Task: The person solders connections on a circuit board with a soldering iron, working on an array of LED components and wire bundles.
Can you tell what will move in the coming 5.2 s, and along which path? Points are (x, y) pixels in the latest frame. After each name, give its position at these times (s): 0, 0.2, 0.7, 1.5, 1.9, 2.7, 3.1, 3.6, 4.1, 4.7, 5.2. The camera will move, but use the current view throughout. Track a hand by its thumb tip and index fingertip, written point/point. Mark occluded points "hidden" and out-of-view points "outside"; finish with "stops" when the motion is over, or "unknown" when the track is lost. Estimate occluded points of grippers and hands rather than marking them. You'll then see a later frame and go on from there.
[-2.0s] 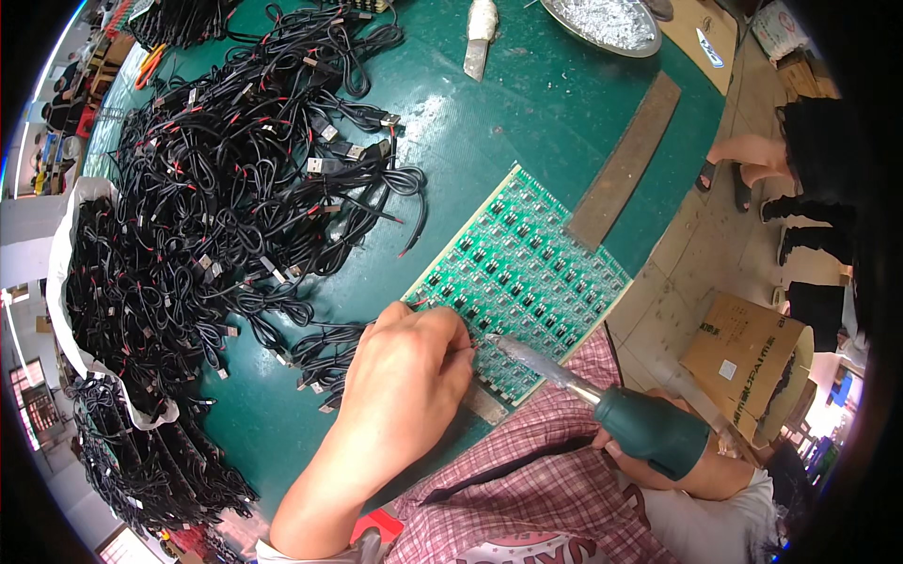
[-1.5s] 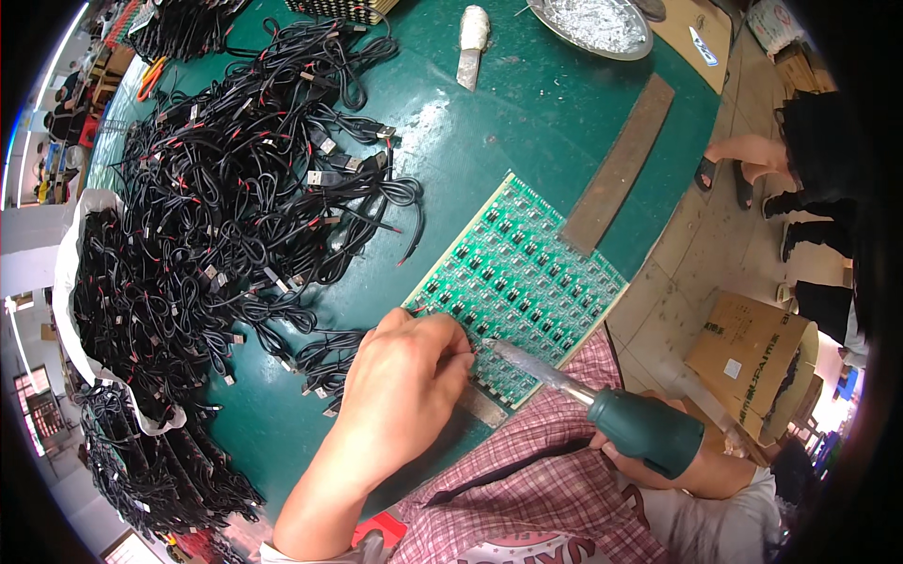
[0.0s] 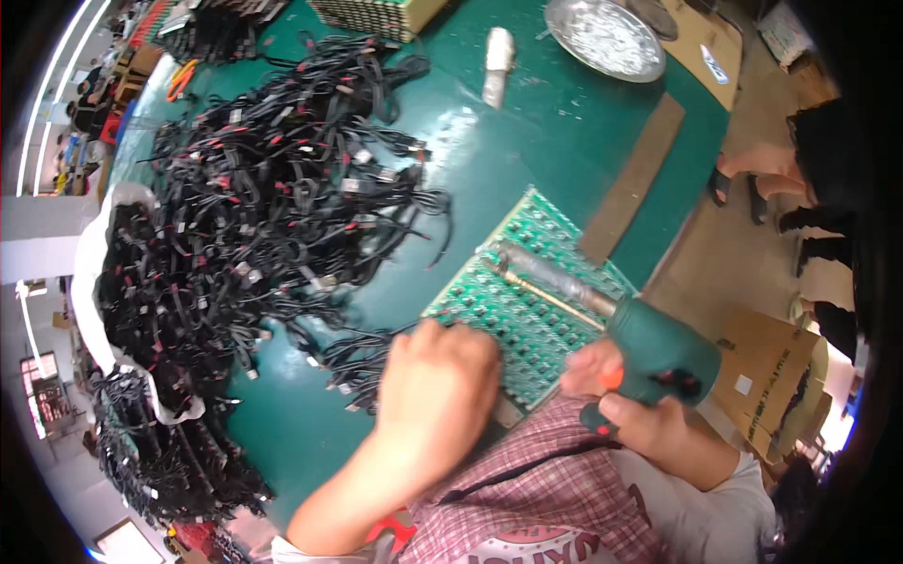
green soldering gun: (638, 333) (633, 313) (632, 308) (547, 383) (582, 348) (638, 432) (631, 435) (640, 432) (633, 430) (631, 439) (641, 433)
black bundled USB cable: (365, 396) (390, 388) (390, 388) (390, 388) (390, 388) hidden hidden hidden hidden hidden hidden
black bundled USB cable: hidden hidden hidden (406, 421) (416, 416) (373, 392) (358, 395) (357, 395) (370, 398) (380, 408) (382, 408)
left hand: (486, 379)/(485, 362) (464, 428)/(464, 381) (368, 353)/(377, 328) (516, 427)/(502, 430) (529, 449)/(527, 439) (489, 364)/(474, 367) (488, 364)/(473, 366) (488, 362)/(472, 363) (492, 368)/(480, 365) (499, 374)/(482, 372) (502, 374)/(482, 372)
right hand: (592, 424)/(585, 393) (597, 390)/(599, 347) (599, 377)/(593, 332) (531, 443)/(540, 384) (548, 436)/(543, 400) (614, 474)/(619, 443) (614, 470)/(617, 438) (620, 457)/(618, 446) (615, 476)/(620, 437) (621, 466)/(626, 433) (625, 460)/(624, 451)

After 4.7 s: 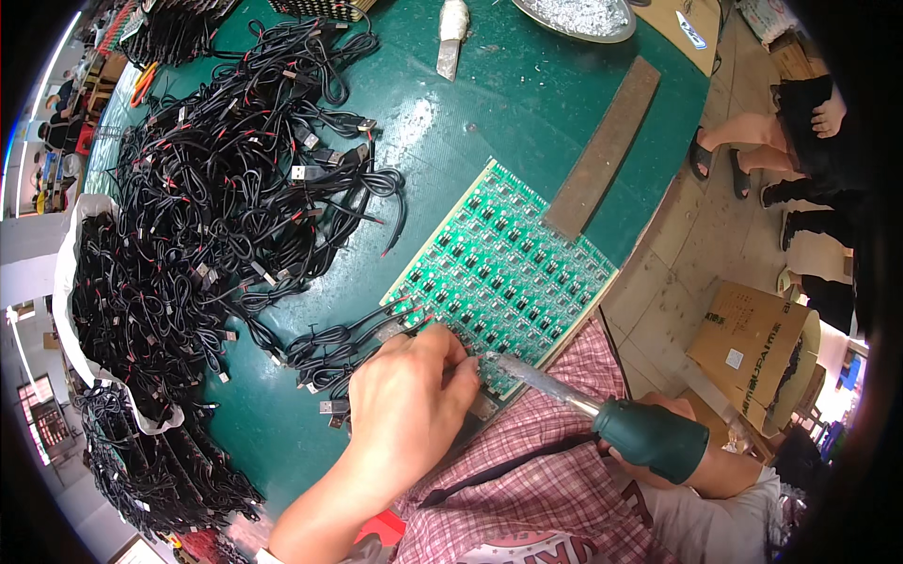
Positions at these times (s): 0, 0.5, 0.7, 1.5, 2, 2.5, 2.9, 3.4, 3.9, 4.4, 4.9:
green soldering gun: (619, 424) (630, 417) (635, 407) (606, 290) (596, 291) (634, 313) (634, 363) (630, 361) (622, 414) (623, 422) (626, 420)
black bundled USB cable: hidden hidden hidden hidden (283, 240) (317, 429) (200, 377) (249, 481) (351, 429) stops
left hand: (469, 366)/(450, 364) (472, 365)/(451, 365) (471, 364)/(451, 365) (446, 416)/(424, 373) (266, 227)/(254, 217) (313, 407)/(295, 414) (135, 367)/(145, 352) (242, 434)/(235, 415) (472, 369)/(457, 365) stops
right hand: (611, 452)/(613, 418) (615, 445)/(613, 437) (613, 440)/(609, 433) (572, 374)/(573, 331) (561, 364)/(559, 321) (597, 396)/(590, 348) (607, 426)/(602, 390) (604, 418)/(601, 382) (609, 457)/(604, 424) (615, 447)/(609, 429) (614, 446)/(608, 431)

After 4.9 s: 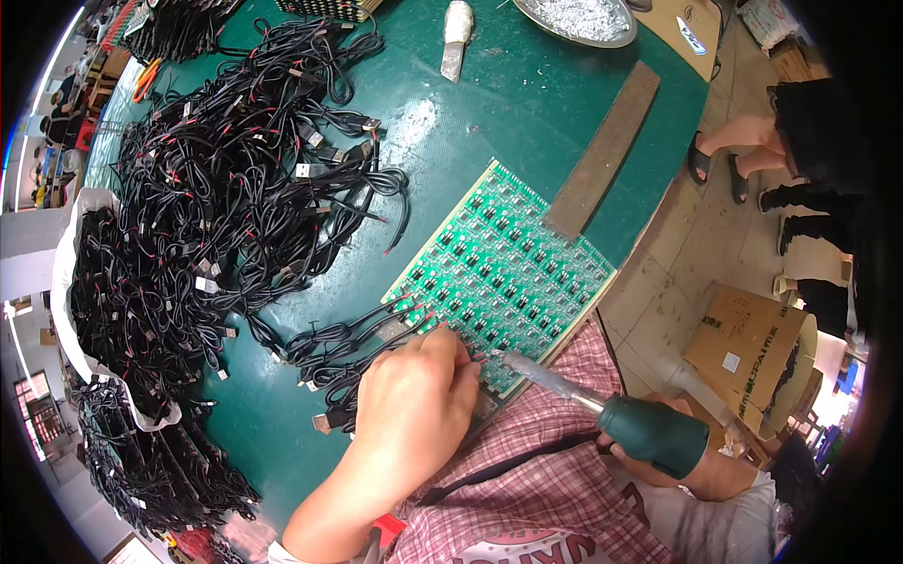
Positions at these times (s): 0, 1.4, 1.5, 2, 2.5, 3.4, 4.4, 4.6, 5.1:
green soldering gun: (624, 420) (625, 425) (626, 426) (637, 421) (632, 348) (610, 261) (642, 375) (644, 399) (631, 421)
black bundled USB cable: (346, 423) (350, 427) (353, 429) (356, 430) (353, 430) (414, 419) hidden hidden hidden
black bundled USB cable: (380, 182) (380, 182) (380, 182) (380, 182) (380, 182) (350, 211) (467, 383) (487, 376) (493, 367)
left hand: (468, 369)/(452, 364) (480, 373)/(462, 373) (482, 374)/(464, 376) (484, 376)/(466, 378) (482, 375)/(464, 376) (319, 234)/(333, 214) (478, 395)/(469, 397) (479, 386)/(468, 389) (480, 376)/(464, 379)
right hand: (612, 446)/(605, 431) (617, 453)/(616, 423) (617, 454)/(616, 423) (621, 449)/(617, 437) (595, 405)/(583, 378) (574, 334)/(556, 286) (617, 432)/(606, 407) (618, 446)/(614, 413) (622, 467)/(621, 422)

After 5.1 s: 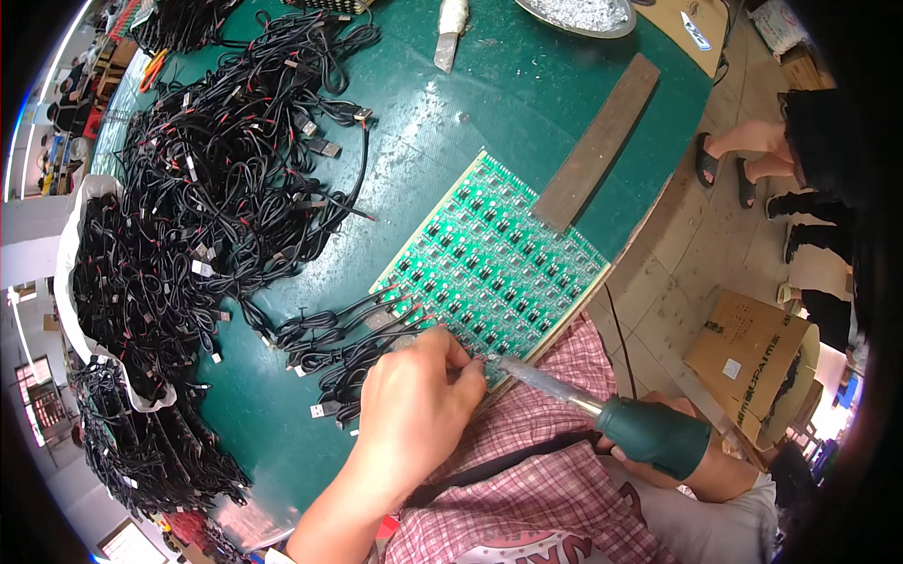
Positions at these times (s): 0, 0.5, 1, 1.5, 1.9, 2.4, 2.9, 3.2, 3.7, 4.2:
green soldering gun: (622, 423) (614, 430) (620, 429) (615, 432) (628, 425) (538, 338) (609, 415) (618, 439) (632, 428) (615, 436)
black bundled USB cable: (477, 360) (474, 361) (475, 360) (475, 364) (473, 373) (492, 405) (473, 367) (477, 363) stops
left hand: (467, 369)/(450, 371) (465, 369)/(449, 372) (465, 369)/(447, 373) (464, 371)/(451, 374) (462, 383)/(454, 381) (487, 415)/(477, 407) (468, 376)/(454, 376) stops
right hand: (611, 470)/(612, 424) (605, 469)/(607, 427) (609, 453)/(604, 437) (605, 462)/(604, 428) (604, 467)/(604, 428) (510, 414)/(518, 360) (591, 443)/(588, 427) (607, 478)/(612, 428) (607, 464)/(607, 436) (601, 474)/(609, 426)

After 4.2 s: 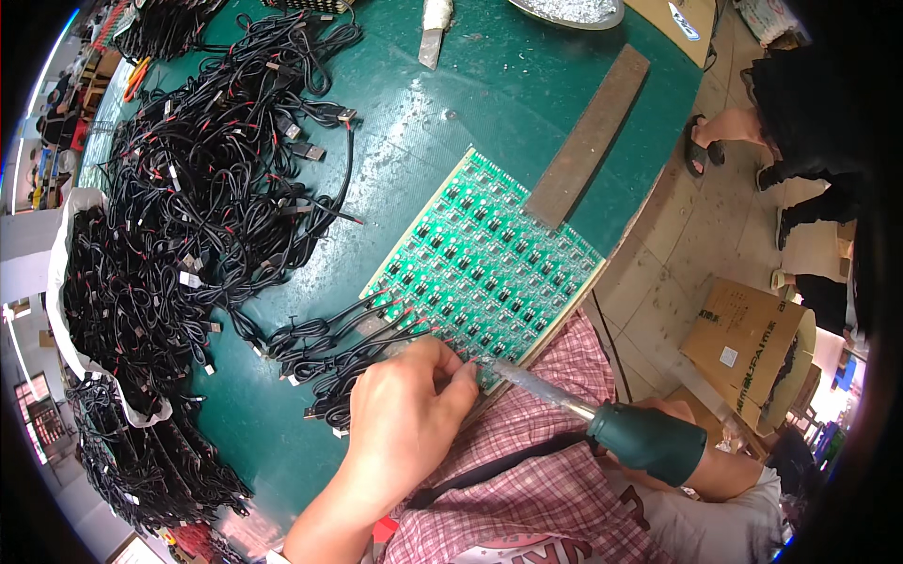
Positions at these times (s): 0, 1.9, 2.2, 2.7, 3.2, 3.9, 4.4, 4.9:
green soldering gun: (617, 430) (733, 170) (740, 148) (573, 298) (626, 366) (638, 405) (619, 428) (629, 423)
right hand: (604, 468)/(610, 421) (674, 229)/(675, 208) (692, 230)/(683, 179) (549, 386)/(528, 333) (597, 421)/(581, 394) (611, 450)/(606, 419) (611, 467)/(614, 425) (617, 443)/(611, 430)

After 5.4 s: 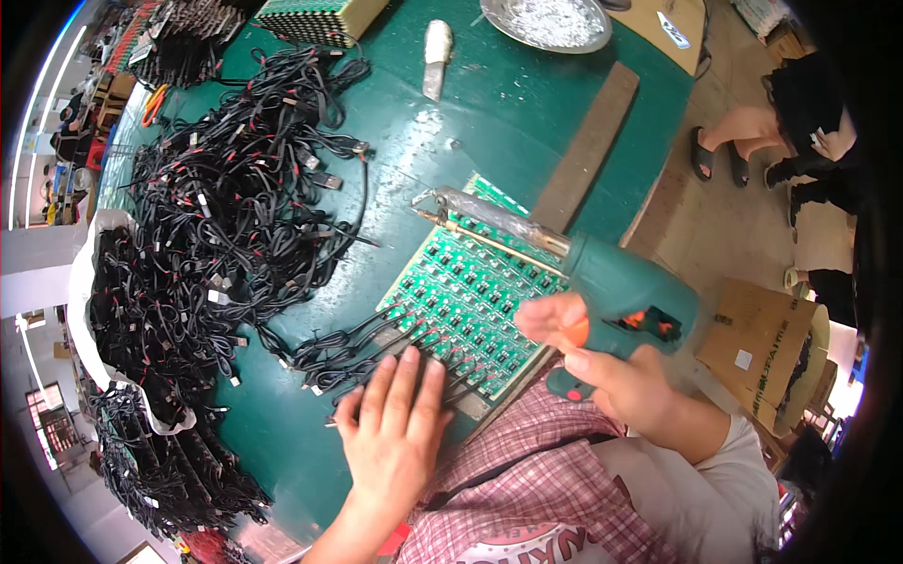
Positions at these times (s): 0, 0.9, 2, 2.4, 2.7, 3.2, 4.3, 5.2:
green soldering gun: (598, 278) (600, 261) (561, 341) (550, 352) (546, 349) (626, 412) (565, 362) (626, 435)
black bundled USB cable: (454, 389) (409, 428) stops
black bundled USB cable: hidden (179, 226) (507, 434) (518, 430) (519, 427) (393, 446) (403, 449) (391, 441)
left hand: (440, 419)/(436, 368) (87, 243)/(86, 214) (502, 445)/(500, 436) (507, 442)/(504, 435) (509, 437)/(502, 430) (483, 387)/(469, 393) (527, 433)/(510, 428) (483, 384)/(469, 392)
right hand: (569, 357)/(553, 315) (574, 335)/(558, 290) (537, 426)/(530, 391) (533, 429)/(529, 408) (528, 427)/(527, 405) (598, 455)/(589, 420) (539, 425)/(543, 401) (610, 472)/(618, 424)

